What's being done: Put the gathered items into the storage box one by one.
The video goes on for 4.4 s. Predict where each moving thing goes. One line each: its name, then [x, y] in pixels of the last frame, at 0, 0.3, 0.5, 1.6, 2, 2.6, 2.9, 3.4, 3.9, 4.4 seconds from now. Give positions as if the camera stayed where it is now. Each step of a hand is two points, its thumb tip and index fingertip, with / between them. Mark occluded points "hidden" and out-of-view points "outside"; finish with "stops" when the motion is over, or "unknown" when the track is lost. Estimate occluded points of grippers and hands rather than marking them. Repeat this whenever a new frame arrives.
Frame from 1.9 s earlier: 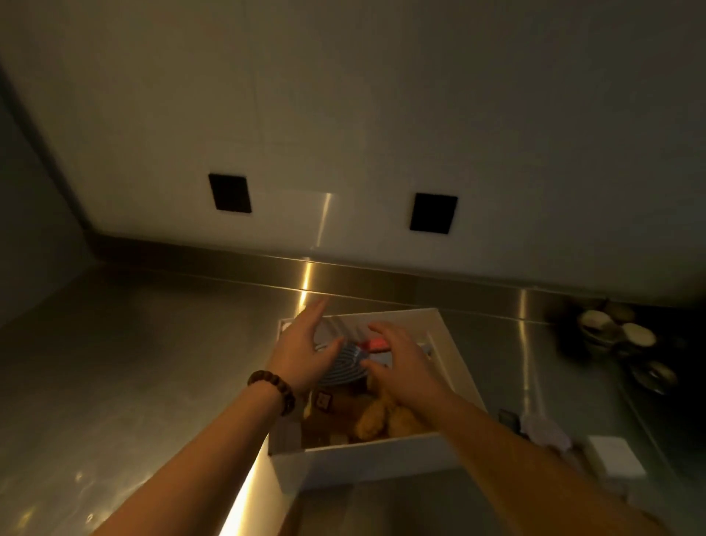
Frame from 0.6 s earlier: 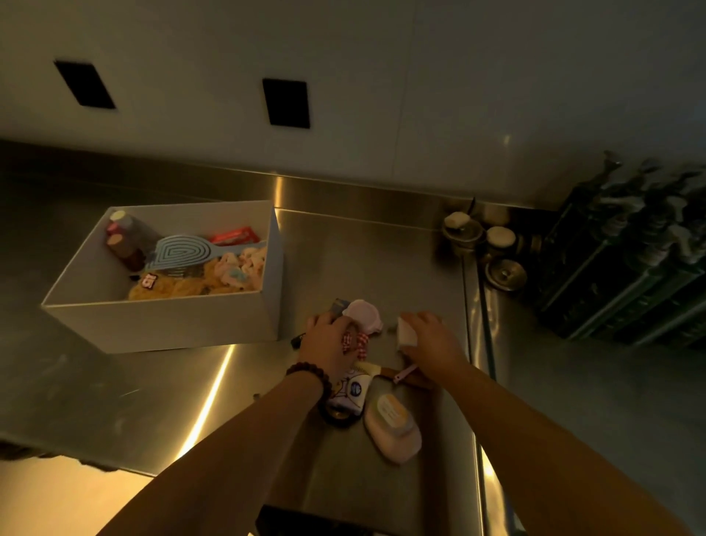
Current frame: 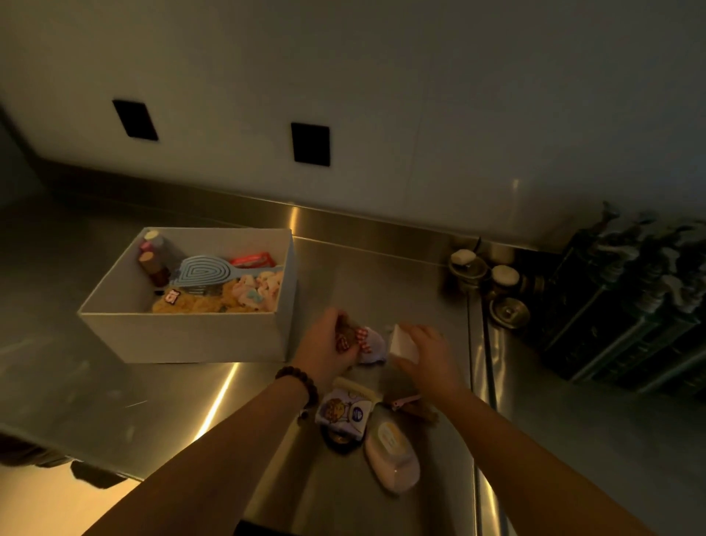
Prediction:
red checkered scrunchie: [351, 337] [299, 267] [224, 240] [221, 285] [206, 277] stops
small white cube box: [403, 345] [362, 283] [304, 260] [257, 269] [265, 272] stops
printed tissue pack with black ring: [344, 414] [344, 414] [344, 414] [344, 414] [344, 414] [344, 414] [344, 414] [355, 423] [355, 425] [350, 416]
pale pink bottle with green label: [392, 454] [392, 454] [392, 454] [392, 454] [392, 454] [392, 454] [392, 454] [382, 444] [387, 451] [391, 436]
left hand: [360, 344]/[350, 321] [313, 275]/[297, 245] [236, 249]/[220, 221] [230, 304]/[236, 256] [247, 268]/[254, 245] [351, 323]/[348, 281] [373, 418]/[367, 360] [367, 459]/[359, 396] [366, 453]/[362, 394] [361, 436]/[352, 387]
right hand: [394, 355]/[401, 321] [351, 296]/[359, 260] [292, 271]/[302, 235] [255, 279]/[254, 243] [262, 262]/[268, 231] [406, 356]/[411, 334] [422, 404]/[420, 375] [357, 464]/[382, 407] [377, 469]/[393, 412] [381, 450]/[402, 399]

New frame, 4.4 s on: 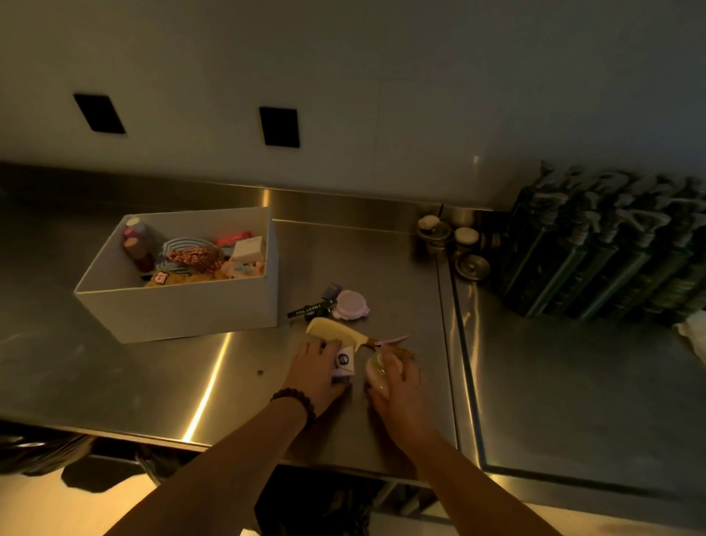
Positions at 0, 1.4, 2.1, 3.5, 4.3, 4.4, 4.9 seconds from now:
printed tissue pack with black ring: [341, 362] [150, 272] [143, 289] stops
pale pink bottle with green label: [378, 372] [222, 240] [204, 260] [189, 268] stops
left hand: [352, 375]/[341, 337] [143, 279]/[168, 255] [141, 273]/[160, 240] [178, 245]/[179, 212] [365, 313]/[345, 281] [366, 312]/[346, 280] [366, 303]/[346, 278]
right hand: [370, 380]/[384, 337] [198, 242]/[211, 203] [186, 267]/[169, 230] [230, 256]/[245, 229] [365, 356]/[373, 322] [371, 350]/[370, 336] [385, 349]/[379, 343]

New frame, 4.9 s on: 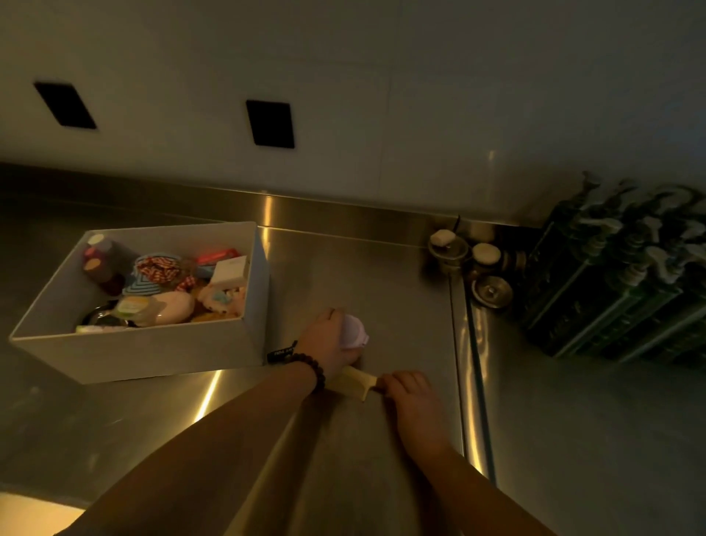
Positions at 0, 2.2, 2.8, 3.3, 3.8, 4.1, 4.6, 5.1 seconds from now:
round lilac case: [352, 332] [194, 313] stops
yellow comb with wooden handle: [368, 384] [194, 290] [187, 289] stops
keys with black strap: [281, 355] [281, 355] [281, 355] [281, 355] [305, 346] [313, 316] [224, 241] [78, 261]
left hand: [366, 343]/[344, 309] [162, 308]/[181, 281] [163, 304]/[181, 280] [247, 279]/[253, 247] [288, 309]/[283, 274] [286, 308]/[285, 274] [167, 275]/[139, 229] [83, 301]/[68, 256]
right hand: [387, 402]/[381, 391] [181, 279]/[185, 256] [177, 257]/[180, 232] [295, 288]/[304, 252] [322, 348]/[321, 343] [315, 316]/[315, 310] [236, 244]/[230, 228] [91, 257]/[87, 244]

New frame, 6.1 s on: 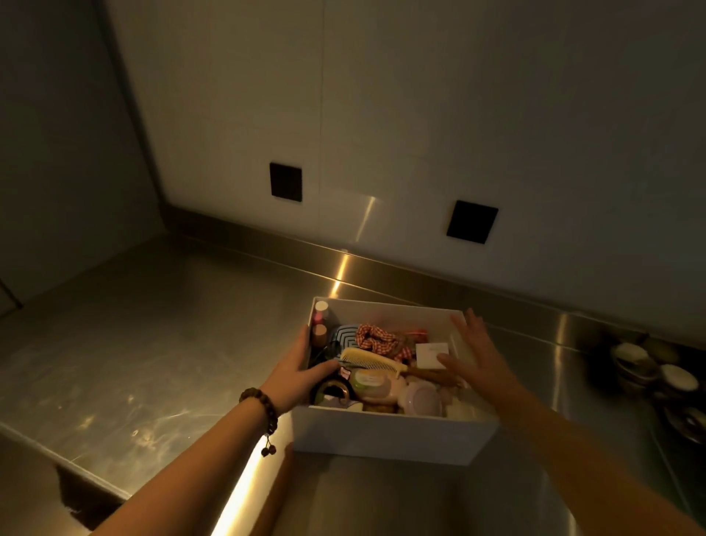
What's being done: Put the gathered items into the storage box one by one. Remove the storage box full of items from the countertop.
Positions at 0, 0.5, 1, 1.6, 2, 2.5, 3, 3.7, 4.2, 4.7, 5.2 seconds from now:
white storage box: [392, 381] [392, 377] [411, 415] outside hidden hidden hidden hidden hidden hidden hidden
red checkered scrunchie: [382, 341] [382, 342] [405, 370] outside hidden hidden hidden hidden hidden hidden hidden
small white cube box: [431, 356] [432, 355] [460, 395] outside hidden hidden hidden hidden hidden hidden hidden
printed tissue pack with black ring: [336, 401] [339, 405] [351, 439] outside hidden hidden hidden hidden hidden hidden hidden
pale pink bottle with green label: [376, 386] [378, 384] [395, 419] outside hidden hidden hidden hidden hidden hidden hidden
round lilac case: [421, 400] [421, 402] [441, 451] outside hidden hidden hidden hidden hidden hidden hidden
yellow comb with wooden handle: [397, 367] [397, 368] [421, 403] outside hidden hidden hidden hidden hidden hidden hidden
keys with black strap: [329, 356] [336, 356] [351, 389] outside hidden hidden hidden hidden hidden hidden hidden
left hand: [337, 362]/[325, 322] [342, 336]/[320, 309] [365, 385]/[354, 332] outside unknown
right hand: [435, 356]/[449, 309] [447, 365]/[458, 324] [472, 411]/[486, 372] outside unknown

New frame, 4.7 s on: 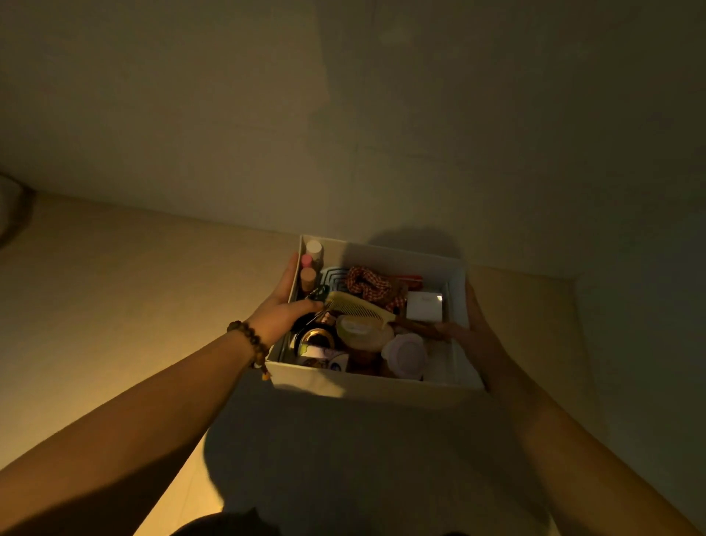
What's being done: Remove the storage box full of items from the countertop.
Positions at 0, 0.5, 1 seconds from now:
white storage box: [377, 320] [378, 313] [379, 297]
red checkered scrunchie: [374, 287] [376, 287] [379, 272]
small white cube box: [425, 306] [417, 304] [418, 289]
printed tissue pack with black ring: [322, 355] [338, 349] [339, 323]
pale pink bottle with green label: [364, 332] [368, 324] [370, 307]
round lilac case: [405, 356] [401, 345] [401, 325]
yellow comb with wooden handle: [386, 316] [385, 312] [386, 295]
keys with black strap: [317, 301] [325, 305] [330, 289]
left hand: [319, 304]/[304, 251] [350, 324]/[327, 273] [348, 343]/[312, 262]
right hand: [435, 321]/[461, 280] [406, 338]/[448, 297] [403, 346]/[456, 295]

